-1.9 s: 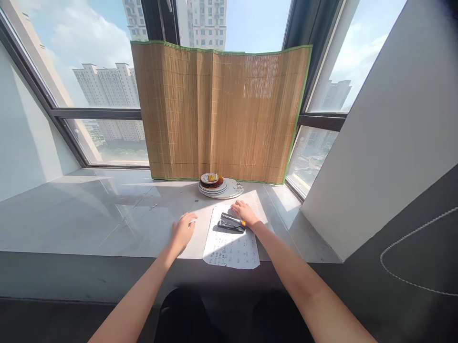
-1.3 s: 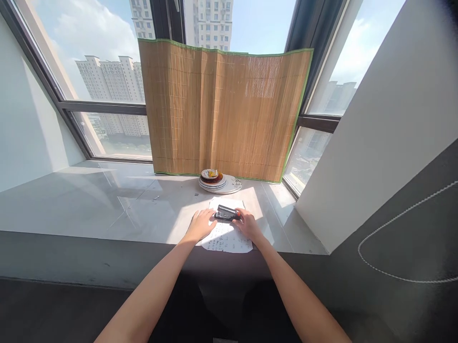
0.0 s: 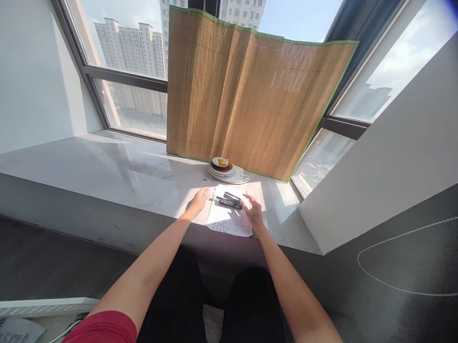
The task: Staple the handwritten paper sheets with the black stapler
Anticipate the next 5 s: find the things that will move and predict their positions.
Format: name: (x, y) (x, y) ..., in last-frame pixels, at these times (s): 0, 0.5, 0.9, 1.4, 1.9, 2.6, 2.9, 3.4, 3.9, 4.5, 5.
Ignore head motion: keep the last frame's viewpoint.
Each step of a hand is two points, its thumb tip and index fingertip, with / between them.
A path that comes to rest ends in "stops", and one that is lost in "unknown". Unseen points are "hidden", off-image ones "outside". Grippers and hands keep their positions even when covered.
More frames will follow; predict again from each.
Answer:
black stapler: (230, 201) (220, 196) (215, 197) (230, 199) (230, 201) (236, 200) stops
right hand: (241, 199)/(241, 195) (228, 201)/(221, 196) (223, 203)/(213, 200) (233, 203)/(234, 198) (233, 203)/(235, 199) (214, 196)/(212, 198) (247, 191)/(244, 192) (267, 191)/(265, 191) (260, 206)/(260, 207) (261, 206)/(260, 207) (237, 203)/(238, 197)

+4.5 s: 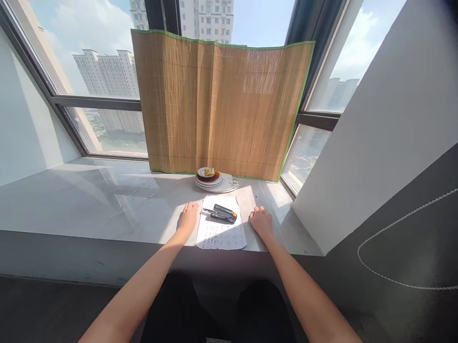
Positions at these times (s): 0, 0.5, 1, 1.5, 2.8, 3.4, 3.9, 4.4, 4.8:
black stapler: (223, 213) (223, 214) (223, 215) (225, 215) (226, 214) (245, 211) (249, 218) (247, 216) (241, 216)
left hand: (192, 212)/(198, 210) (193, 215)/(198, 217) (201, 217)/(209, 214) (206, 207)/(211, 206) unknown
right hand: (254, 213)/(253, 215) (227, 215)/(228, 209) (227, 217)/(227, 212) (227, 217)/(226, 211) (227, 217)/(227, 212) (248, 215)/(248, 209) (251, 221)/(249, 214) (251, 218)/(251, 212) (239, 223)/(237, 217)

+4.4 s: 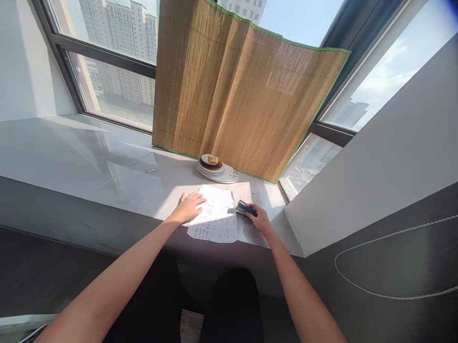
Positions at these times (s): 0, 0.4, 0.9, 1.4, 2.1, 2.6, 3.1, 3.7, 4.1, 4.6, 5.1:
black stapler: (246, 209) (240, 207) (237, 202) (240, 203) (236, 193) (234, 191) (232, 192) (231, 193) (234, 192) (253, 191) (234, 198)
handwritten paper sheets: (214, 215) (213, 216) (214, 215) (216, 222) (216, 223) (217, 222) (216, 222) (216, 221) (218, 221) (223, 220) (191, 217)
left hand: (200, 208)/(207, 201) (200, 208)/(207, 203) (201, 209)/(208, 204) (202, 213)/(210, 209) (203, 214)/(210, 209) (203, 215)/(211, 211) (204, 216)/(211, 211) (203, 216)/(211, 211) (203, 215)/(211, 210) (204, 213)/(211, 207) (198, 204)/(209, 201)
right hand: (247, 212)/(247, 206) (234, 214)/(233, 207) (235, 214)/(235, 209) (238, 208)/(239, 201) (239, 198)/(234, 191) (237, 197)/(232, 190) (240, 199)/(232, 191) (238, 202)/(230, 191) (240, 200)/(233, 191) (249, 198)/(253, 189) (227, 205)/(229, 196)

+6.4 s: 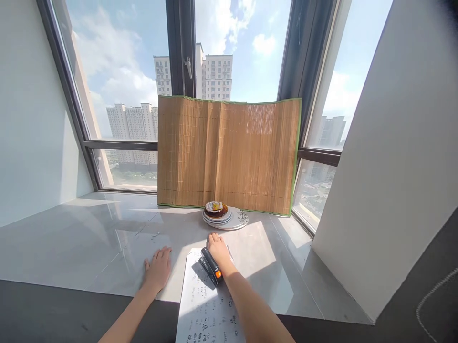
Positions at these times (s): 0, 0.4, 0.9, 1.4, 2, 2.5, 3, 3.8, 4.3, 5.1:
black stapler: (210, 266) (210, 266) (210, 266) (226, 262) (242, 259) (240, 259) (237, 258) (235, 258) (242, 262) (242, 262)
handwritten paper sheets: (209, 298) (209, 298) (209, 298) (241, 287) (238, 282) stops
left hand: (166, 258)/(172, 250) (166, 257)/(172, 250) (184, 261)/(194, 257) (221, 271)/(224, 256) (222, 270)/(224, 256) (220, 272)/(217, 249) (214, 260)/(213, 244) (212, 254)/(212, 252) unknown
right hand: (211, 242)/(206, 236) (208, 240)/(203, 235) (241, 238)/(238, 239) unknown

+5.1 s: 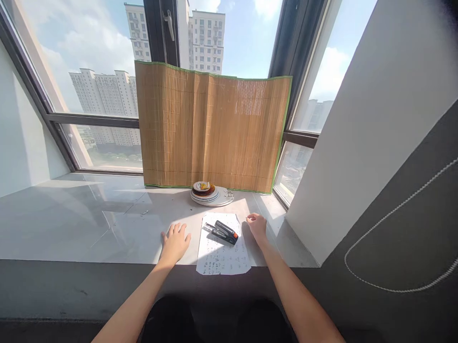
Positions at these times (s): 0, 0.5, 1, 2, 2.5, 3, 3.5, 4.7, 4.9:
black stapler: (225, 232) (225, 232) (225, 232) (225, 232) (225, 232) (225, 232) (225, 232) (234, 231) (248, 233)
small strip of staples: (248, 220) (245, 209) stops
left hand: (187, 235)/(188, 227) (189, 235)/(188, 230) (194, 215)/(196, 211) (196, 230)/(201, 229) (208, 227)/(214, 225) (208, 227)/(215, 225) (207, 228)/(206, 220) (205, 234)/(214, 229) (205, 233)/(214, 229)
right hand: (249, 219)/(246, 219) (249, 213)/(247, 214) (245, 228)/(245, 230) (246, 228)/(245, 230) (246, 228)/(245, 230) (246, 228)/(245, 231) (246, 228)/(245, 231) (235, 234)/(231, 224) (251, 234)/(247, 225)

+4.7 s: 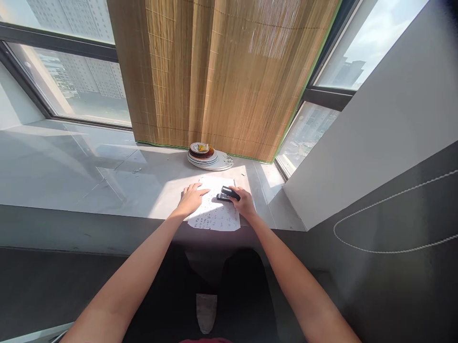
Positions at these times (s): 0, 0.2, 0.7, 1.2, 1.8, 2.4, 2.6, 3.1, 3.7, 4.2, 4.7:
black stapler: (229, 194) (244, 197) (251, 196) (248, 196) (248, 194) (244, 187) (241, 185) stops
handwritten paper sheets: (215, 205) (215, 204) (217, 205) (216, 205) (221, 210) (222, 216) (222, 218) stops
left hand: (199, 195)/(209, 191) (199, 194)/(209, 191) (200, 195)/(210, 191) (204, 195)/(212, 193) (236, 216)/(244, 207) (234, 215)/(240, 208) (235, 218)/(240, 208) stops
right hand: (230, 197)/(227, 188) (246, 198)/(243, 190) (254, 197)/(251, 188) (250, 198)/(247, 190) (250, 197)/(245, 188) (247, 190)/(243, 182) (244, 188)/(240, 178) (242, 188)/(238, 176) (244, 189)/(238, 179) stops

